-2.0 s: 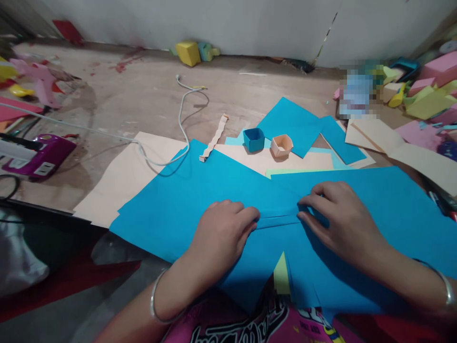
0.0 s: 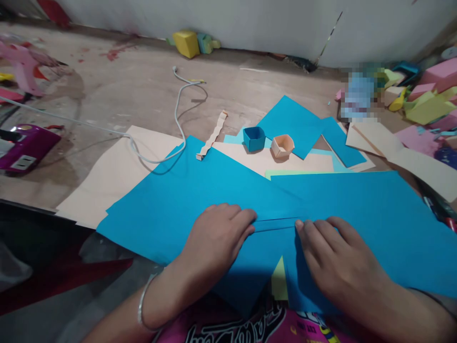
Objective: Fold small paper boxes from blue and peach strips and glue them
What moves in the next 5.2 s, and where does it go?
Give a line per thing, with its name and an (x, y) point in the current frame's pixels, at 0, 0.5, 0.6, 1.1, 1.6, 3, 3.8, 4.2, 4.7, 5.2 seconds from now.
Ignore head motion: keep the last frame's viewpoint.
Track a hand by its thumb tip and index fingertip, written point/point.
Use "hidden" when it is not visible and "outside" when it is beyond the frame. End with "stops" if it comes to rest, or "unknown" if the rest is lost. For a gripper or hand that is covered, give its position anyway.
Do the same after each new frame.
left hand: (253, 227)/(251, 221) (242, 233)/(234, 229) (242, 233)/(231, 233) (240, 225)/(226, 235) (240, 223)/(225, 235) (246, 269)/(233, 228) (244, 260)/(234, 227) (246, 225)/(246, 213) (243, 238)/(248, 230) (260, 234)/(258, 223)
right hand: (307, 246)/(293, 226) (306, 246)/(284, 224) (307, 246)/(284, 223) (308, 247)/(284, 224) (314, 246)/(288, 224) (313, 247)/(288, 227) (298, 224)/(290, 209) (292, 219)/(291, 220) (301, 232)/(290, 226) (294, 228)/(287, 221)

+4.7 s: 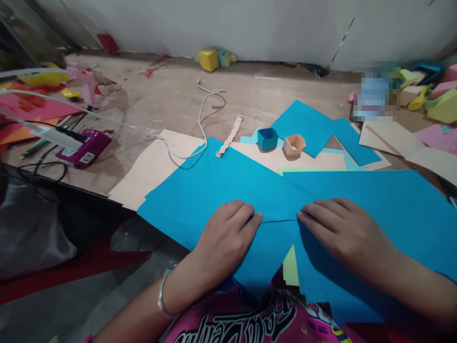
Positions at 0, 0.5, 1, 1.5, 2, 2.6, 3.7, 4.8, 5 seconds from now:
blue paper strip: (279, 216) (284, 216) (304, 219) (281, 234) (278, 198) (291, 189) hidden hidden hidden
creased peach paper strip: (230, 137) (230, 137) (230, 137) (230, 137) (230, 137) (249, 137) (282, 152) (283, 163) (287, 176)
left hand: (256, 224)/(261, 218) (272, 222)/(270, 212) (292, 226)/(288, 238) (258, 235)/(256, 241) (211, 165)/(216, 160) (247, 144)/(243, 145) (285, 155)/(279, 152) (281, 165)/(290, 149) (290, 179)/(292, 158)
right hand: (312, 222)/(300, 217) (305, 218)/(298, 212) (309, 232)/(301, 226) (302, 237)/(293, 230) (308, 211)/(300, 205) (320, 206)/(312, 195) (286, 152)/(283, 155) (284, 165)/(290, 175) (291, 176)/(299, 189)

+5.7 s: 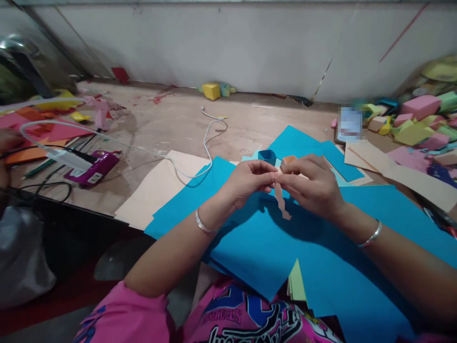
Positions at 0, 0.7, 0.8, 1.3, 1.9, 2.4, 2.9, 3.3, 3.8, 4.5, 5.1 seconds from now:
creased peach paper strip: (281, 195) (284, 172) (282, 165) (284, 174) (287, 169) (280, 174) (280, 187) (282, 188) (281, 177) (280, 177) (276, 176)
left hand: (284, 176)/(277, 175) (286, 182)/(281, 180) (287, 185)/(279, 182) (286, 181)/(279, 178) (286, 180)/(283, 177) (286, 183)/(279, 180) (287, 183)/(281, 179) (288, 186)/(282, 184) (284, 175)/(280, 175) (288, 184)/(279, 181) (283, 176)/(276, 174)
right hand: (283, 177)/(277, 180) (281, 179)/(290, 176) (281, 181)/(290, 180) (280, 179)/(281, 181) (280, 177)/(285, 175) (282, 181)/(284, 179) (284, 181)/(284, 182) (285, 182)/(287, 183) (284, 179)/(283, 181) (283, 179)/(283, 182) (282, 184)/(276, 181)

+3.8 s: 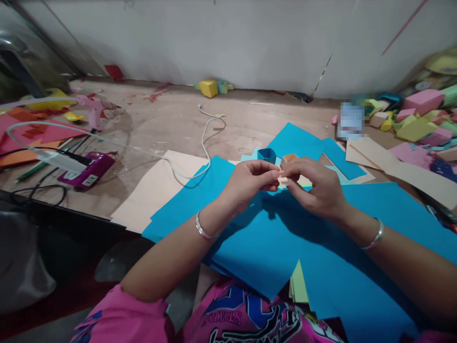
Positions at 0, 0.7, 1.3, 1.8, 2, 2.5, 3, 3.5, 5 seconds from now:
creased peach paper strip: (282, 177) (282, 177) (278, 176) (283, 173) (286, 173) (292, 176) (296, 190) (294, 183) hidden
left hand: (285, 175)/(281, 174) (290, 184)/(280, 181) (283, 176)/(277, 173) (287, 173)/(281, 172) (290, 178)/(284, 175) (294, 181)/(282, 192) (304, 188)/(279, 199) (302, 185)/(279, 197) (281, 174)/(275, 161)
right hand: (285, 179)/(284, 181) (284, 179)/(284, 182) (283, 184)/(276, 181) (286, 177)/(286, 181) (286, 176)/(289, 174) (287, 181)/(300, 193) (292, 192)/(302, 203) (288, 189)/(303, 200) (292, 173)/(288, 179)

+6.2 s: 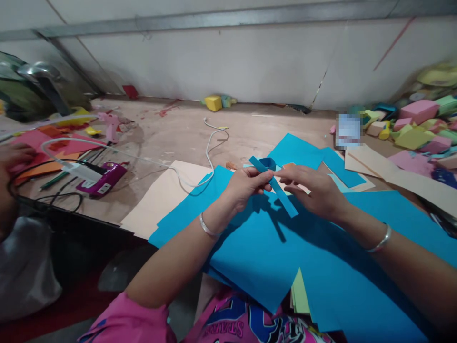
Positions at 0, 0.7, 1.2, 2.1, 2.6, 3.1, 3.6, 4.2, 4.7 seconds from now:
blue paper strip: (274, 187) (277, 176) (279, 178) (278, 186) (283, 188) (274, 184) (280, 169) (278, 174) (280, 178)
left hand: (278, 172)/(272, 179) (278, 173)/(278, 171) (274, 176)/(280, 174) (281, 173)/(274, 162) (282, 188)/(277, 187) (274, 184)/(276, 181) (282, 178)/(279, 186) (280, 171)/(280, 169) (277, 174)/(279, 175)
right hand: (287, 186)/(275, 184) (284, 186)/(297, 196) (288, 185)/(300, 195) (278, 194)/(274, 185) (283, 187)/(286, 184) (287, 183)/(277, 176) (286, 182)/(288, 186) (283, 184)/(289, 189) unknown

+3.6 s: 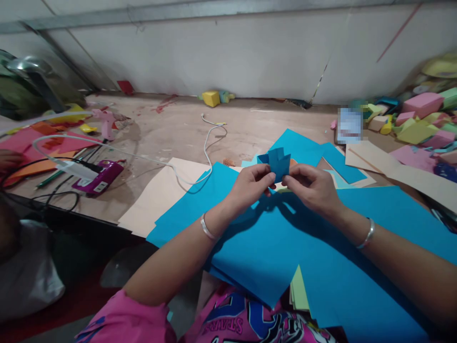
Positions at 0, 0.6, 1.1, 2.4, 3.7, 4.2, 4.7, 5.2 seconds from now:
blue paper strip: (279, 166) (277, 170) (279, 175) (279, 170) (271, 171) (274, 170) stops
left hand: (281, 174)/(278, 183) (279, 168)/(279, 165) (276, 171)/(278, 172) (269, 171)/(270, 164) (273, 171)/(271, 158) (276, 173)/(276, 160) (277, 172)/(276, 159) (283, 176)/(281, 162)

